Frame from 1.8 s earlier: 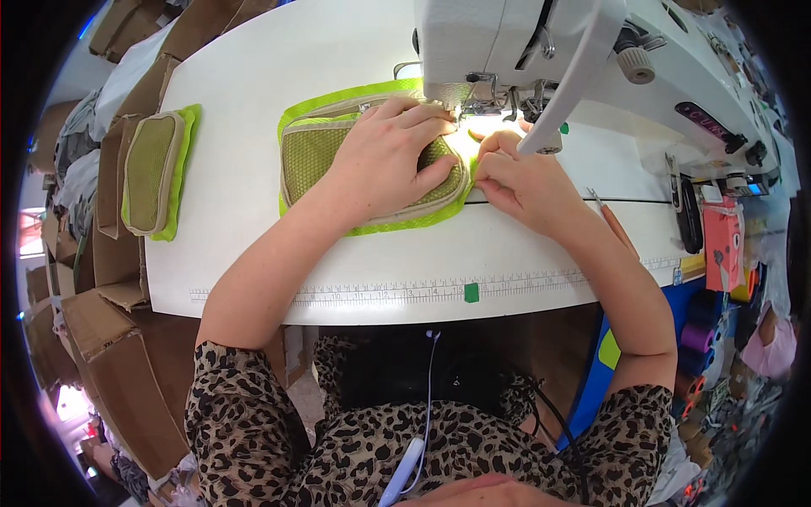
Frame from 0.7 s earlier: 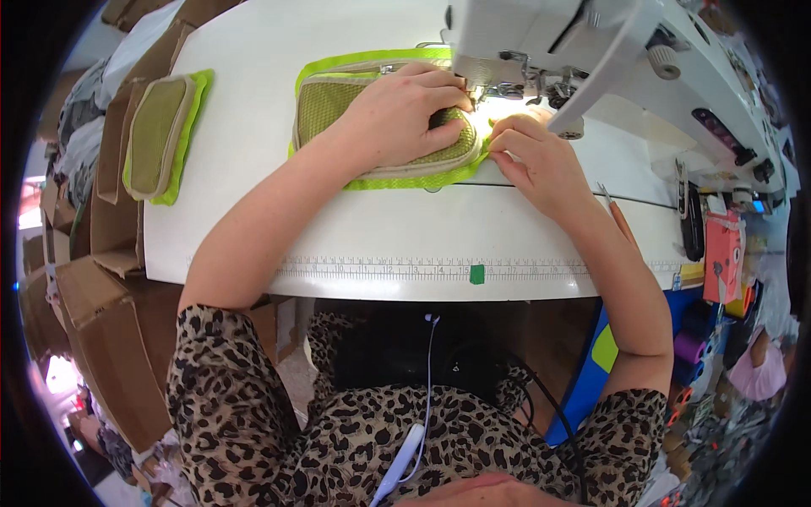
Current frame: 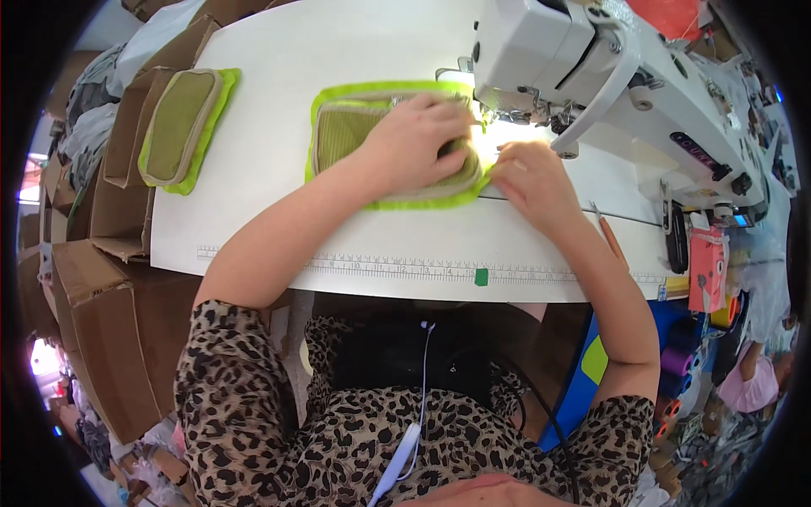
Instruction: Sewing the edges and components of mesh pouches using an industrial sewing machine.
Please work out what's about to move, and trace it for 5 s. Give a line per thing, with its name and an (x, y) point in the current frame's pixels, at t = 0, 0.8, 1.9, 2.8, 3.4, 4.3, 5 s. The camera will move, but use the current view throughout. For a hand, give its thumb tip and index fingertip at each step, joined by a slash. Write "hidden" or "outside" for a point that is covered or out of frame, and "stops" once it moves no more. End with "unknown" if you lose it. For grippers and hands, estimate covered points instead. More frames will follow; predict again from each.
green mesh pouch with lime backing: (398, 144) (376, 216) (385, 211) (395, 196) (423, 222) (447, 280) (438, 279)
left hand: (458, 150)/(465, 134) (425, 250)/(446, 191) (370, 215)/(367, 153) (357, 170)/(357, 130) (358, 242)/(355, 221) (418, 300)/(411, 279) (390, 291)/(398, 292)
right hand: (501, 185)/(498, 177) (484, 230)/(487, 204) (437, 248)/(447, 189) (469, 247)/(469, 252) (498, 280)/(496, 281) (440, 226)/(448, 221) (462, 197)/(464, 206)

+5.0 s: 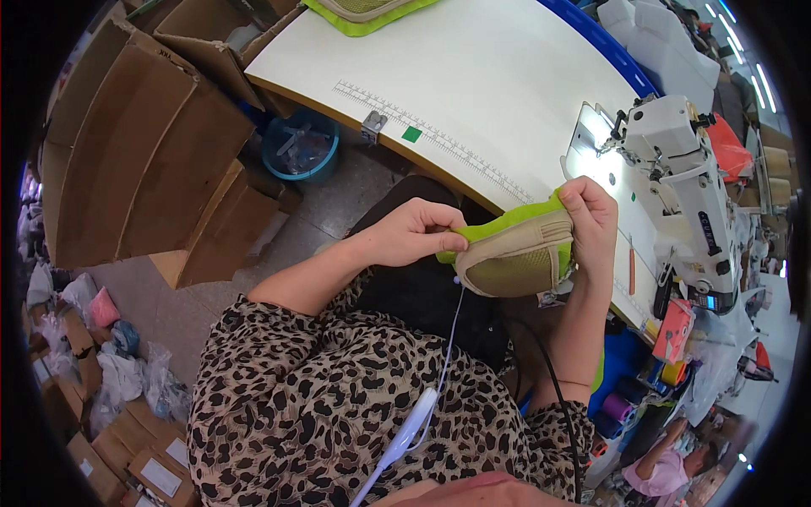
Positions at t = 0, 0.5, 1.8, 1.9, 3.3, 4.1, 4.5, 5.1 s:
green mesh pouch with lime backing: (513, 250) (504, 241) (490, 214) (490, 211) outside outside stops
lime green fabric panel: (590, 370) (590, 370) (590, 370) (590, 370) (590, 370) (578, 362) stops
left hand: (463, 245)/(463, 251) (484, 249)/(498, 222) (451, 172)/(457, 138) (454, 172)/(459, 135) (326, 20)/outside (280, 25)/(280, 3) (291, 33)/(295, 8) (308, 33)/(313, 11)
right hand: (560, 190)/(555, 198) (515, 192)/(514, 193) (539, 237)/(556, 200) (540, 234)/(558, 198) (561, 262)/(568, 255) (549, 360)/(561, 357) (549, 370)/(555, 368) (568, 375)/(570, 376)

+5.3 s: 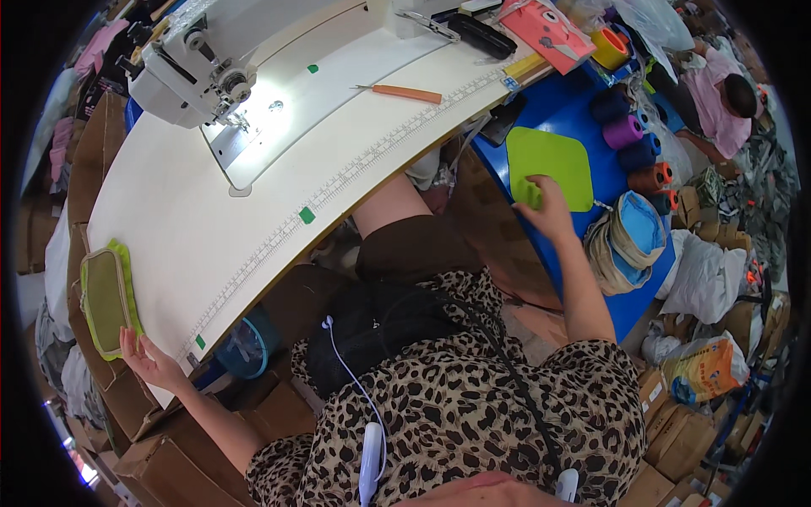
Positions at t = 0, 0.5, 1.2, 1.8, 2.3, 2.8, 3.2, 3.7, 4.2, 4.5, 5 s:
lime green fabric panel: (549, 169) (546, 174) (293, 214) (241, 212) (226, 224) (217, 226) (221, 217) stops
green mesh pouch with beige zipper: (635, 229) (635, 229) (635, 229) (635, 229) (637, 240) (645, 201) (300, 249) (269, 291) (276, 310) (279, 335) (260, 310)
left hand: (140, 337)/(125, 330) (148, 331)/(133, 323) (231, 278)/(218, 246) (229, 253)/(221, 216) (197, 273)/(197, 234) (205, 263)/(198, 224) (235, 292)/(247, 251) (228, 321)/(229, 296) (224, 314)/(229, 312) (207, 350)/(215, 331) (188, 311)/(196, 298)
right hand: (520, 201)/(531, 181) (529, 197)/(533, 200) (279, 293)/(268, 276) (580, 175)/(577, 168) (631, 255)/(642, 244) (715, 237)/(711, 210) (380, 141)/(360, 140) (322, 201)/(321, 205) (329, 218)/(334, 223) (331, 242)/(329, 242) (311, 260)/(263, 209)

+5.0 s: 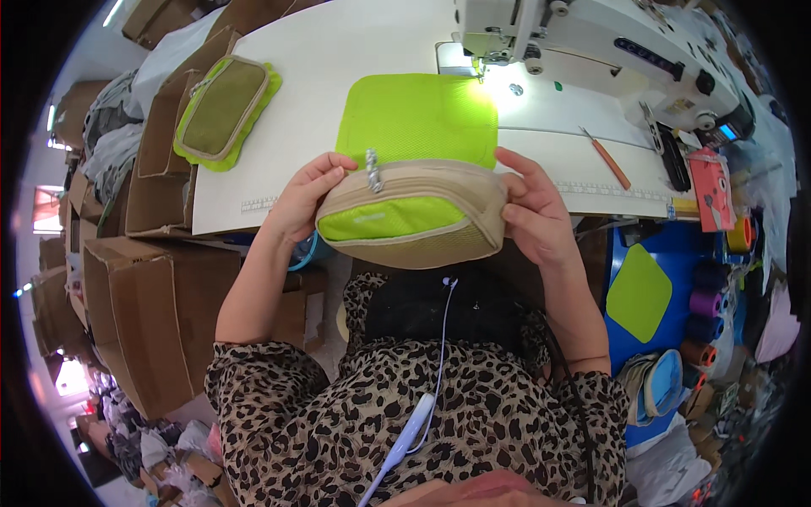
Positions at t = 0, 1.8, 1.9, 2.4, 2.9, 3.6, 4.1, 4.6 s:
lime green fabric panel: (418, 124) (418, 124) (418, 124) (418, 124) (418, 124) (418, 124) (450, 118) (435, 171)
green mesh pouch with beige zipper: (412, 214) (430, 242) (427, 242) (428, 245) (409, 232) (388, 140) (370, 137) (397, 97)
left hand: (338, 166)/(353, 163) (436, 226)/(429, 215) (435, 228)/(427, 221) (422, 226)/(424, 217) (411, 197)/(406, 203) (447, 116)/(442, 117) (424, 111)/(416, 113) (454, 86)/(449, 88)
right hand: (507, 210)/(496, 150) (462, 226)/(467, 216) (459, 231)/(464, 221) (462, 237)/(466, 232) (443, 214)/(445, 211) (467, 166)/(449, 143) (440, 157)/(426, 144) (458, 133)/(450, 115)

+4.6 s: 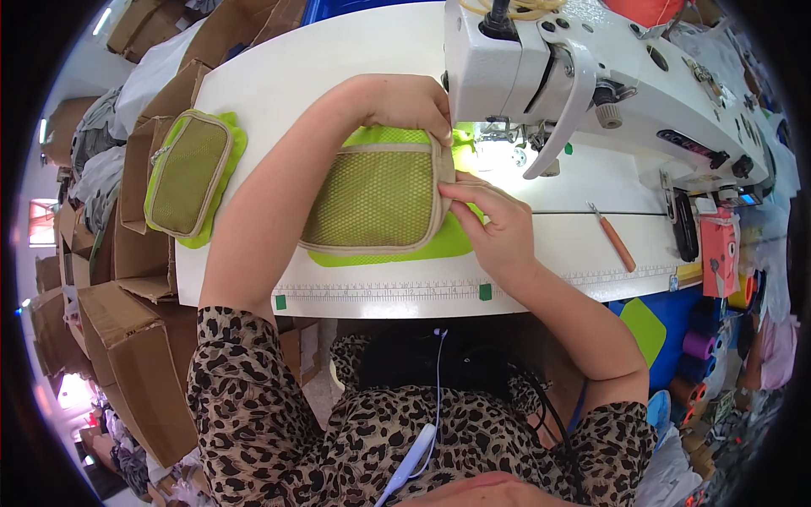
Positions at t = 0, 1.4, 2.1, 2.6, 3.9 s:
lime green fabric panel: (424, 241) (450, 242) (456, 234) (461, 234) (469, 227)
green mesh pouch with beige zipper: (376, 193) (392, 206) (378, 189) stops
left hand: (449, 142)/(443, 139) (453, 153)/(466, 116) (449, 246)/(452, 174) stops
right hand: (451, 205)/(442, 185) (472, 215)/(463, 184) (469, 216)/(463, 188) (479, 232)/(465, 187) (485, 250)/(469, 201)

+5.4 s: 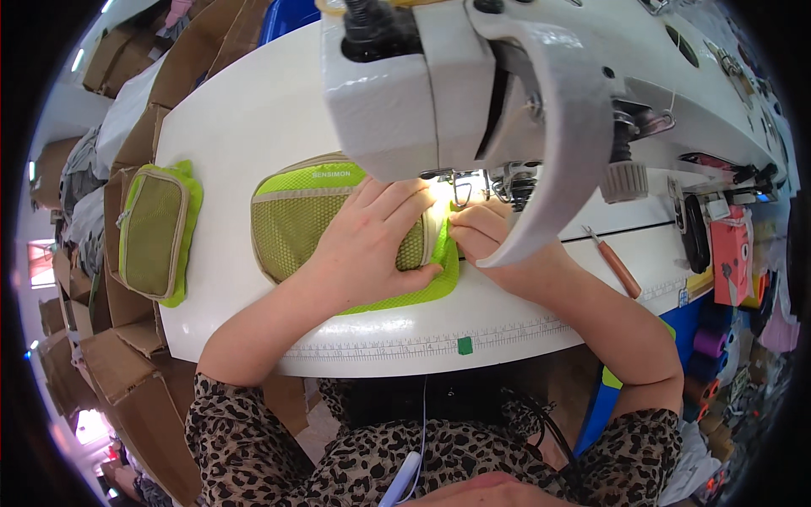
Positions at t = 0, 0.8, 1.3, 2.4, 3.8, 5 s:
lime green fabric panel: (437, 273) (441, 270) (445, 262) (437, 274) (451, 256) (448, 253)
green mesh pouch with beige zipper: (342, 226) (345, 222) (341, 213) (337, 245) (342, 213) (344, 209)
left hand: (430, 267)/(431, 198) (431, 264)/(429, 198) (434, 259)/(426, 200) (427, 262)/(426, 191) (439, 249)/(431, 191) (396, 266)/(444, 223)
right hand: (468, 250)/(462, 234) (472, 249)/(469, 236) (468, 237)/(473, 229) (469, 243)/(475, 240) (477, 228)/(469, 221) (475, 223)/(466, 213)

